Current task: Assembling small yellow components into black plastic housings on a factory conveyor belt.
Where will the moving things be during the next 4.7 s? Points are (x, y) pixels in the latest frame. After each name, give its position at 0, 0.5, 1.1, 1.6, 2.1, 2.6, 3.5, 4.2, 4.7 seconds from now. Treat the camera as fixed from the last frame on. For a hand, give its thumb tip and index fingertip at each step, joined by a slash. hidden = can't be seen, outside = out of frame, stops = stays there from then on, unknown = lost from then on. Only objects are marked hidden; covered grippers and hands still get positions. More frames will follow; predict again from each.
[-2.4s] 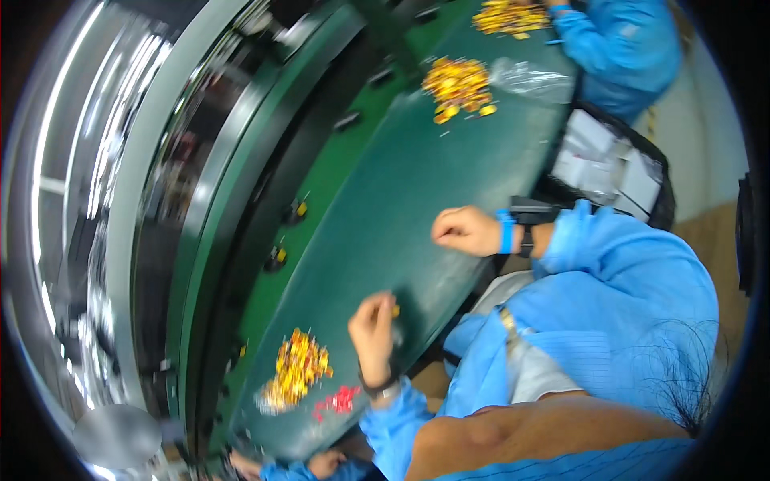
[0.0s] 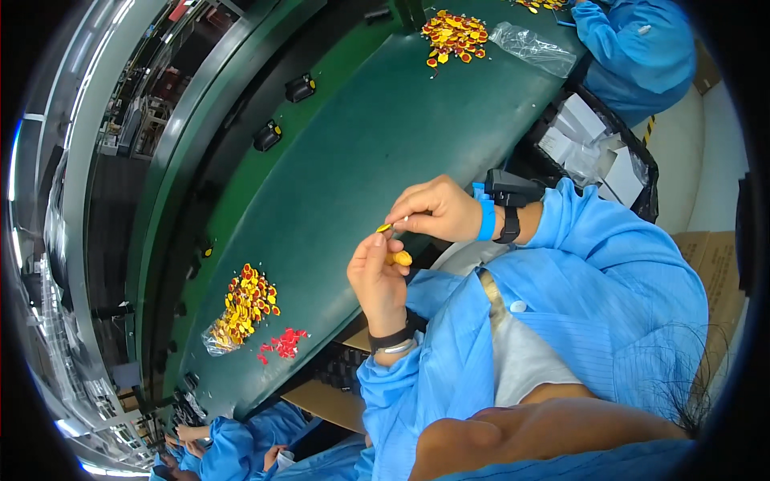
yellow wired component: (384, 227) (384, 227) (389, 224) (412, 175) (410, 170) (405, 177) (390, 245) (403, 202) (411, 175)
red adhesive backing: hidden hidden (395, 236) (286, 336) hidden hidden hidden hidden hidden
left hand: (377, 236)/(387, 233) (377, 237)/(383, 236) (389, 242)/(389, 240) (294, 338)/(297, 339) (301, 348)/(300, 350) (296, 346)/(295, 348) (394, 247)/(385, 240) (388, 241)/(376, 235) (383, 231)/(378, 239)
right hand: (402, 223)/(393, 220) (405, 227)/(395, 223) (400, 210)/(396, 217) (422, 164)/(417, 169) (419, 159)/(414, 164) (415, 165)/(410, 170) (401, 238)/(395, 238) (411, 199)/(417, 200) (420, 174)/(427, 176)

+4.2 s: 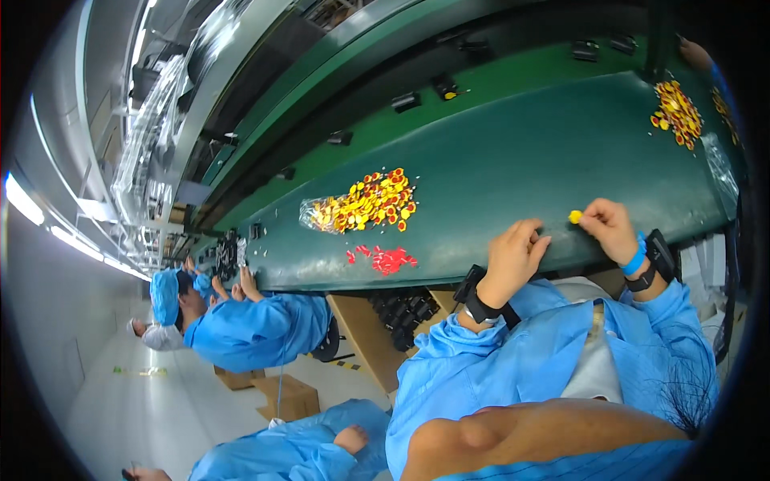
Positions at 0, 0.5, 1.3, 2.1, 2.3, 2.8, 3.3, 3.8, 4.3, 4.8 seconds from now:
black plastic housing: (339, 138) (339, 138) (339, 138) (382, 117) (387, 112) (397, 100) (560, 147) (614, 219) (588, 226) (591, 222)
yellow wired component: (575, 216) (587, 199) (589, 201) (603, 192) (604, 184) (605, 186) (606, 194) (606, 229) (575, 233) (577, 233)
left hand: (545, 239)/(539, 227) (541, 227)/(533, 230) (540, 227)/(533, 226) (362, 125)/(364, 130) (376, 117)/(377, 124) (391, 108)/(388, 110) (504, 182)/(504, 178) (553, 238)/(545, 234) (545, 242)/(537, 240) (554, 242)/(539, 243)
right hand: (582, 220)/(585, 224) (597, 204)/(601, 210) (595, 204)/(600, 207) (595, 211)/(597, 215) (598, 211)/(601, 215) (597, 213)/(599, 216) (592, 206)/(591, 209) (577, 232)/(577, 236) (561, 235)/(564, 240) (560, 235)/(570, 242)

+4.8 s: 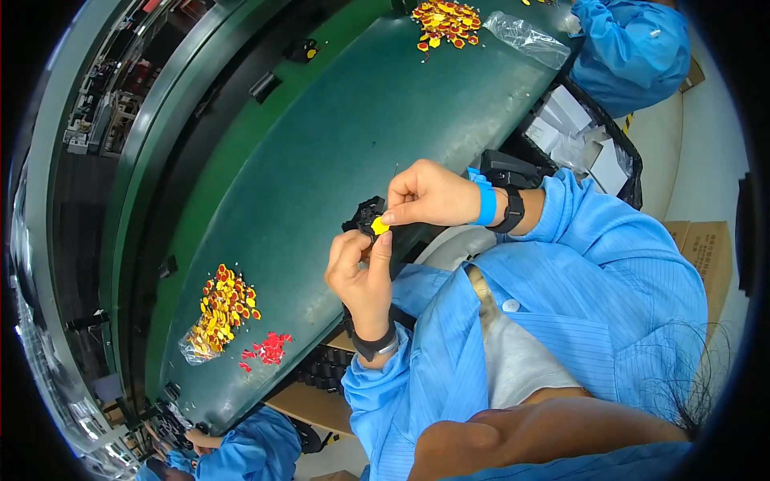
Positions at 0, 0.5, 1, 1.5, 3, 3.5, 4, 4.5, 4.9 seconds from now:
black plastic housing: (367, 218) (376, 215) (377, 218) (225, 178) (245, 122) stops
yellow wired component: (380, 225) (381, 225) (391, 225) (230, 179) (256, 119) stops
yellow wired component: hidden hidden hidden hidden hidden hidden (377, 176) (376, 208) (376, 215)
left hand: (387, 233)/(373, 244) (386, 235)/(379, 238) (393, 232)/(381, 235) (228, 184)/(223, 189) (398, 242)/(391, 234) (399, 229)/(395, 225) (379, 204)/(371, 195) (372, 218)/(369, 212) (368, 218)/(370, 215)
right hand: (387, 222)/(403, 220) (391, 226)/(368, 196) (391, 229)/(401, 209) (420, 158)/(414, 142) (430, 44)/(426, 42) (435, 40)/(423, 30) (382, 169)/(375, 171) (381, 201)/(388, 206) (382, 211)/(391, 215)

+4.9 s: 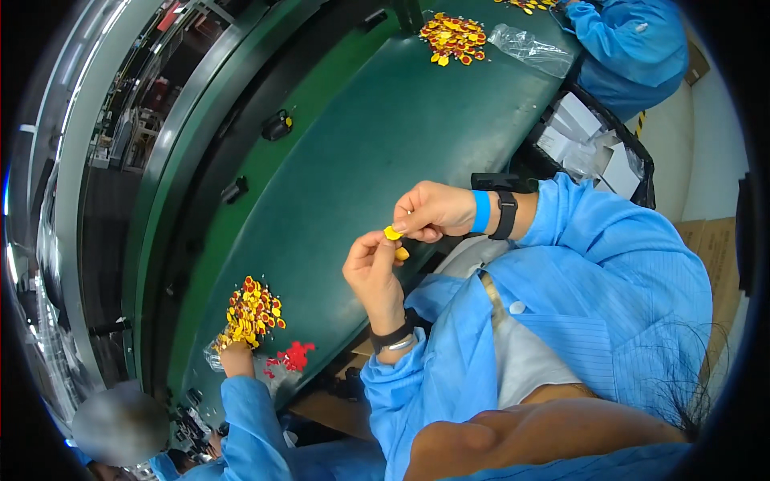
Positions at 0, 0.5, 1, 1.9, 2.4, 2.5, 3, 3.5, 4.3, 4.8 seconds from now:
black plastic housing: (235, 189) (235, 189) (235, 189) (235, 189) (235, 189) (235, 189) (281, 130) (289, 134) (379, 216) (383, 221)
yellow wired component: (392, 232) (397, 204) (391, 198) (411, 183) (422, 154) (424, 151) (426, 127) (430, 135) (401, 213) (403, 228)
left hand: (385, 235)/(386, 232) (290, 342)/(287, 342) (304, 351)/(303, 354) (292, 350)/(289, 351) (287, 255)/(292, 252) (285, 215)/(289, 215) (267, 126)/(275, 127) (271, 136)/(279, 138) (386, 234)/(382, 233) (395, 240)/(389, 240)
right hand: (397, 229)/(406, 232) (420, 190)/(427, 196) (416, 183)/(424, 190) (428, 171)/(435, 178) (428, 161)/(434, 166) (430, 164)/(435, 169) (433, 172)/(439, 175) (434, 171)/(439, 172) (400, 215)/(406, 217) (403, 223)/(412, 222)

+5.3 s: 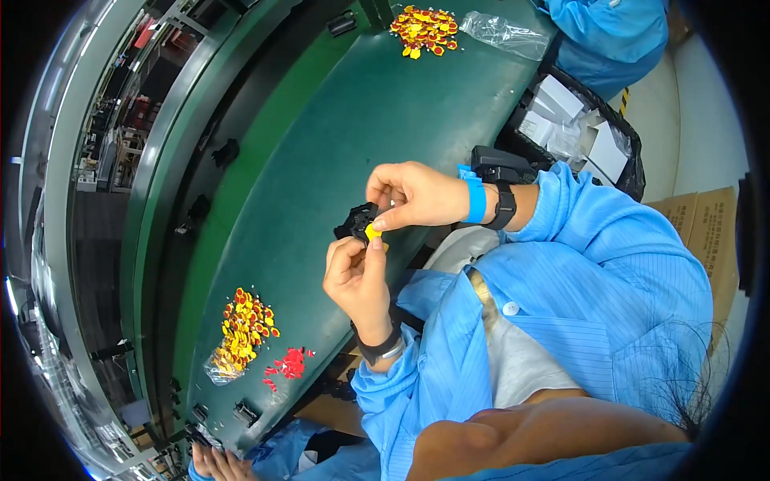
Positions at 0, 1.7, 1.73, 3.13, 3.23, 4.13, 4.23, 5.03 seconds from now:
black plastic housing: (359, 224) (238, 138) stops
yellow wired component: (373, 231) (248, 134) stops
yellow wired component: hidden (385, 39) (379, 38) (360, 201) (358, 198) (374, 207) (374, 197) (385, 173)
red adhesive backing: hidden hidden hidden hidden hidden (369, 217) (351, 234) hidden
left hand: (374, 240)/(369, 246) (248, 192)/(240, 190) (256, 188)/(249, 186) (368, 208)/(376, 204) (370, 208)/(373, 204) (360, 222)/(363, 223) (343, 243)/(345, 243) (298, 371)/(295, 369)
right hand: (375, 226)/(382, 215) (388, 39)/(390, 38) (386, 38)/(387, 38) (376, 208)/(366, 210) (376, 203)/(369, 206) (388, 205)/(391, 214) (386, 195)/(389, 205) (397, 172)/(404, 180)

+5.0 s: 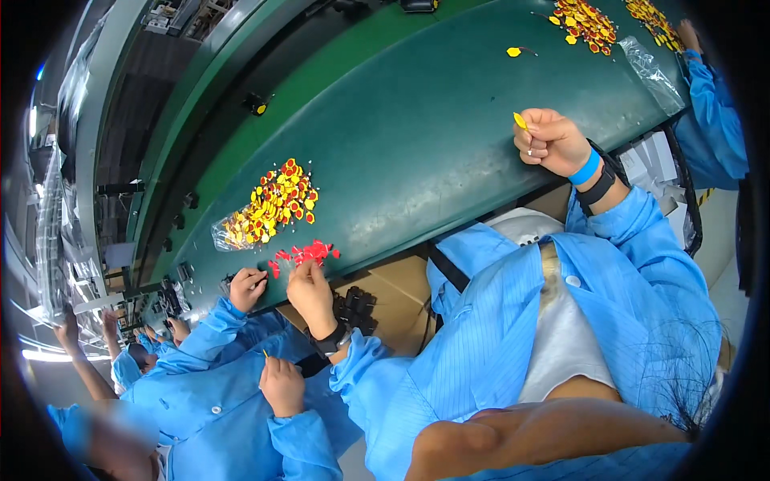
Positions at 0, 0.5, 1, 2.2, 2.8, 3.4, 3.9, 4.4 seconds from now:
yellow wired component: (520, 120) (506, 147) (512, 128) (523, 116) (512, 111) (515, 102) (534, 87) (571, 92)
left hand: (314, 265)/(310, 261) (329, 236)/(326, 242) (316, 258)/(315, 261) (322, 260)/(313, 260) (406, 198)/(380, 189) (447, 108)/(434, 98) (416, 91)/(411, 82) outside/(441, 2)
right hand: (532, 127)/(533, 137) (518, 150)/(516, 156) (523, 129)/(524, 140) (531, 122)/(531, 132) (521, 125)/(517, 127) (520, 113)/(518, 117) (537, 102)/(535, 104) (579, 102)/(579, 106)

